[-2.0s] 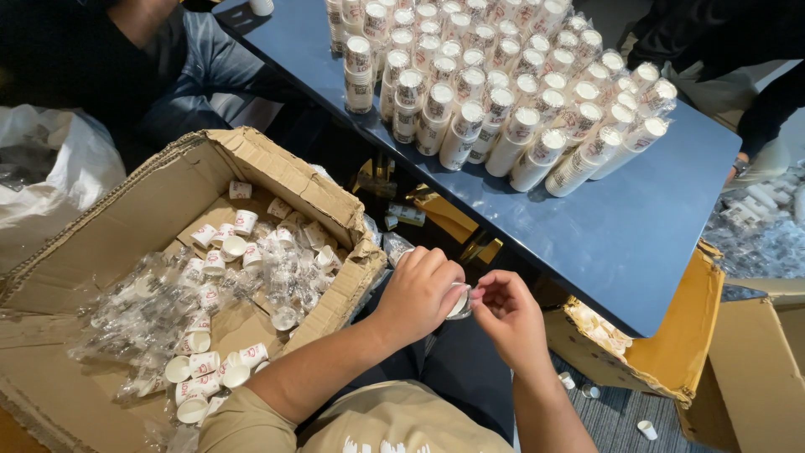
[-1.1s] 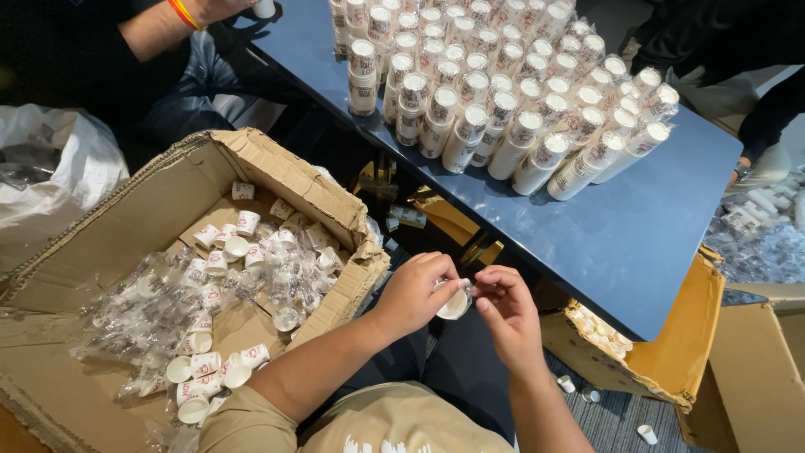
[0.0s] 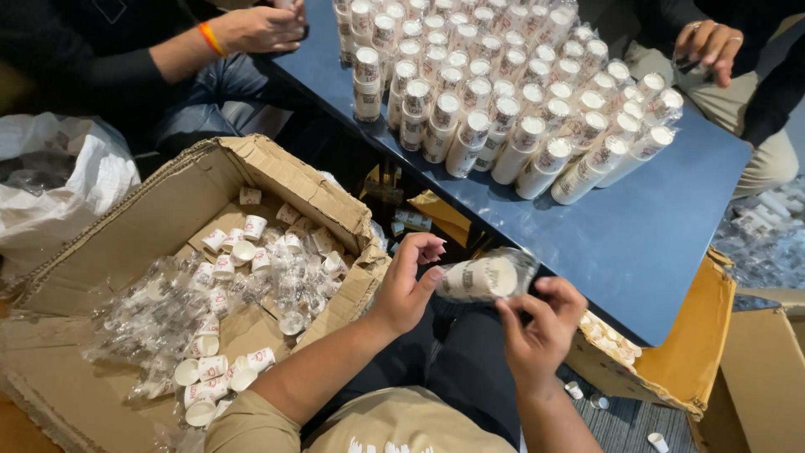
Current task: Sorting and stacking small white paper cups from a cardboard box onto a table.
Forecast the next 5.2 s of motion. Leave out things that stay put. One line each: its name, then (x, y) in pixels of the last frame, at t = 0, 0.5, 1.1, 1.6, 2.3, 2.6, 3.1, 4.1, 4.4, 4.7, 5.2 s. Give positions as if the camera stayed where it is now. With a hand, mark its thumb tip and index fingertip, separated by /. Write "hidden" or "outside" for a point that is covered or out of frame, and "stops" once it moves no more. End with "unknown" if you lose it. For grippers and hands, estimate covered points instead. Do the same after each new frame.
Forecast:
plastic-wrapped stack of paper cups: (482, 278) (474, 317) (464, 340) (468, 339) (459, 340) (539, 263) (576, 198) (575, 184) stops
left hand: (441, 274)/(439, 246) (483, 338)/(474, 279) (488, 314)/(478, 300) (476, 263)/(473, 257) (453, 259)/(458, 267) (441, 298)/(448, 305) (371, 300)/(375, 296) (311, 353)/(322, 326) (307, 283)/(294, 273) (297, 331)/(285, 322) (270, 382)/(263, 376)
right hand: (496, 302)/(512, 304) (507, 300)/(518, 303) (514, 286)/(520, 282) (497, 258)/(491, 255) (444, 324)/(445, 289) (501, 281)/(519, 257) (542, 217)/(580, 207) (316, 307)/(309, 284) (313, 307)/(296, 266) (318, 299)/(311, 271) (315, 304)/(305, 275)

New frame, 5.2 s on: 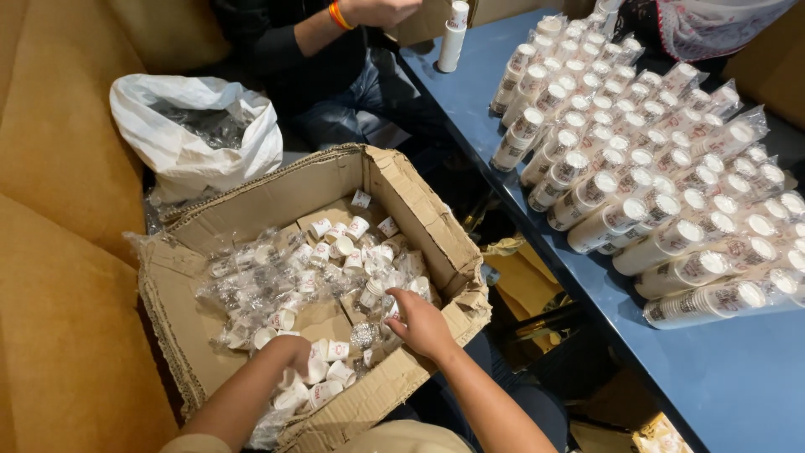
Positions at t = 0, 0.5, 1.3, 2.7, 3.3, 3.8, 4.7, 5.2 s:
stack of nested white paper cups: hidden (375, 322) (388, 299) (379, 306) (382, 305) (380, 303) (377, 307) (390, 305)
left hand: (306, 371)/(301, 363) (371, 307)/(366, 314) (294, 296)/(284, 297) (345, 298)/(346, 301) (269, 326)/(255, 317) (291, 316)/(299, 287) (334, 282)/(331, 282) (357, 295)/(347, 304)
right hand: (388, 320)/(389, 290) (379, 335)/(379, 302) (381, 307)/(384, 293) (374, 318)/(390, 284) (374, 315)/(381, 291) (373, 316)/(380, 293) (376, 324)/(381, 292) (381, 320)/(386, 291)

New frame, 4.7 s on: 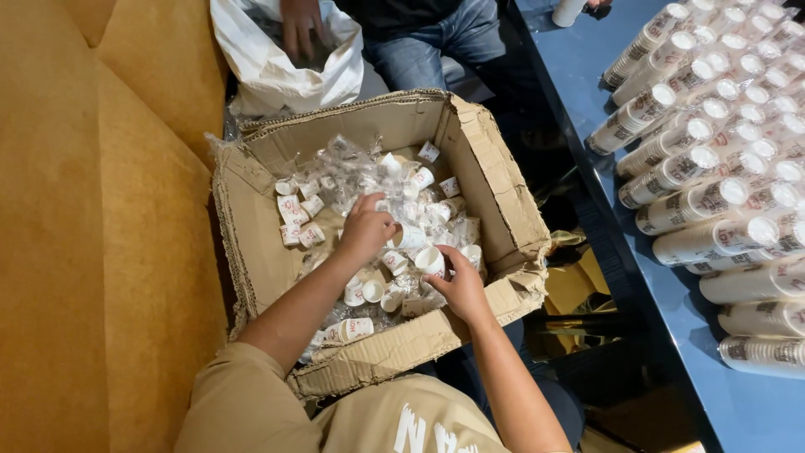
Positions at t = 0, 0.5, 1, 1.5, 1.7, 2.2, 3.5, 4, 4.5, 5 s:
stack of nested white paper cups: (430, 262) (443, 263) (456, 252) (430, 263) (444, 261) (437, 264) (426, 270) (424, 269) (424, 267) (430, 262)
left hand: (392, 227)/(388, 227) (409, 246)/(397, 252) (402, 288)/(406, 262) (415, 262)/(414, 231) (328, 231)/(328, 231) (322, 201)/(315, 184) (329, 217)/(328, 211) (307, 213)/(292, 220) (376, 232)/(374, 220) (391, 241)/(377, 216)
right hand: (425, 279)/(437, 248) (431, 276)/(442, 249) (443, 261)/(459, 250) (423, 289)/(432, 258) (430, 278)/(446, 246) (427, 285)/(450, 244) (419, 294)/(430, 250) (415, 290)/(427, 248) (415, 289)/(427, 247) (417, 287)/(433, 245)

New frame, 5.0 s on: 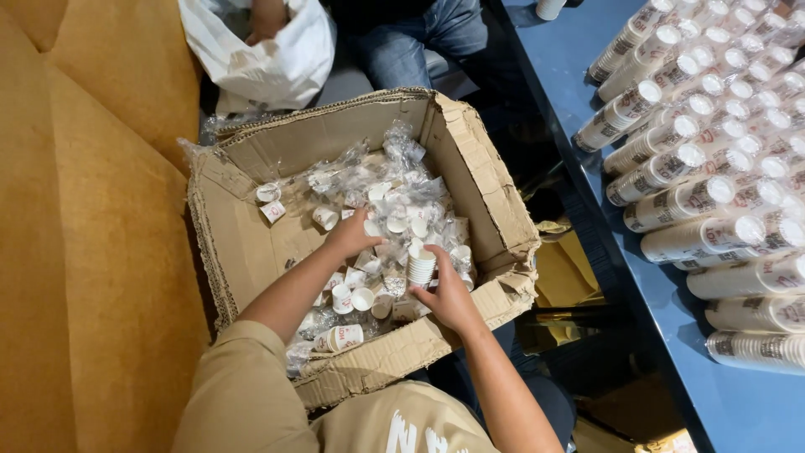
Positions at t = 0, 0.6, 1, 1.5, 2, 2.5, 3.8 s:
stack of nested white paper cups: (421, 267) (437, 261) (438, 262) (432, 264) (425, 267) (413, 277) (420, 270)
left hand: (381, 244)/(366, 219) (437, 297)/(427, 265) (331, 214)/(329, 199) (337, 222)/(339, 222) (365, 229)/(369, 226) (408, 267)/(410, 267) (402, 238)/(403, 219)
right hand: (410, 293)/(424, 249) (428, 274)/(446, 242) (422, 279)/(452, 236) (418, 283)/(438, 237) (416, 289)/(430, 242) (413, 302)/(421, 250) (413, 296)/(430, 241)

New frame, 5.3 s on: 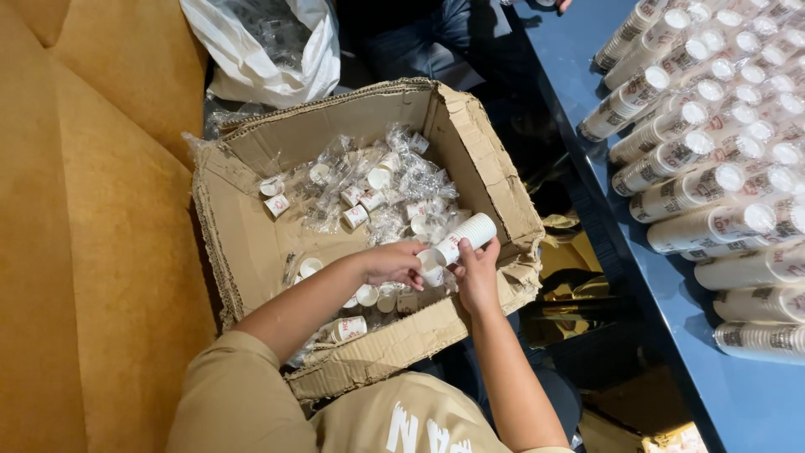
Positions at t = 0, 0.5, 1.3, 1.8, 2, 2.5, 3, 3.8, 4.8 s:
stack of nested white paper cups: (463, 239) (460, 240) (448, 242) (421, 261) (428, 263) (434, 249) (423, 259) (442, 242) (427, 259)
left hand: (421, 267)/(434, 260) (429, 272)/(434, 261) (360, 213)/(347, 201) (423, 223)/(429, 196) (438, 242)/(443, 216) (366, 196)/(375, 184) (429, 232)/(424, 230) (387, 209)/(378, 184) (437, 240)/(424, 241)
right hand: (465, 242)/(482, 228) (456, 244)/(481, 227) (437, 261)/(474, 222) (417, 290)/(439, 231) (417, 287)/(447, 225) (424, 275)/(454, 223) (415, 282)/(448, 220) (427, 266)/(469, 218) (414, 286)/(453, 222)

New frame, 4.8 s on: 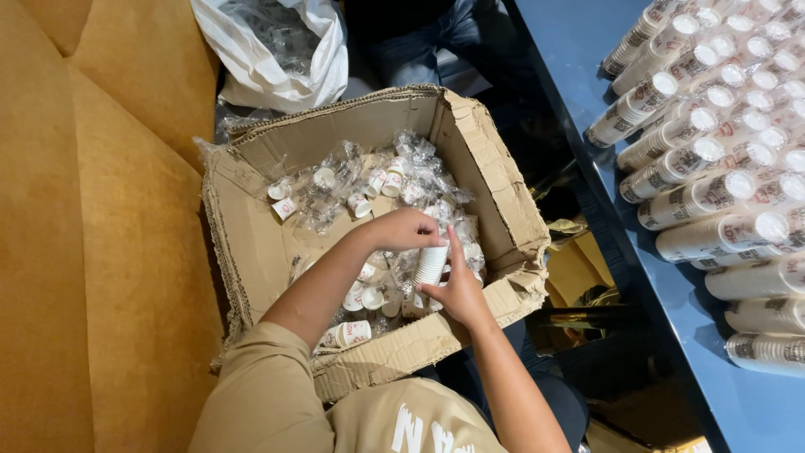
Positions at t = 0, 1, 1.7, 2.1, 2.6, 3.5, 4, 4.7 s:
stack of nested white paper cups: (431, 264) (498, 224) (478, 235) (494, 238) (503, 236) (454, 273) (460, 267) (480, 253)
clear plastic sleeve: hidden (436, 250) (426, 297) (441, 291) (440, 303) (440, 287) (448, 277) (465, 258)
left hand: (442, 245)/(429, 247) (434, 256)/(441, 223) (445, 290)/(447, 233) (460, 291)/(457, 222) (474, 295)/(479, 229) (471, 265)/(480, 218) (465, 252)/(478, 222) (429, 231)/(441, 218)
right hand: (419, 291)/(457, 227) (483, 240)/(537, 219) (457, 262)/(516, 204) (464, 266)/(539, 227) (476, 267)/(569, 224) (479, 285)/(483, 253) (491, 268)/(493, 257) (500, 256)/(501, 249)

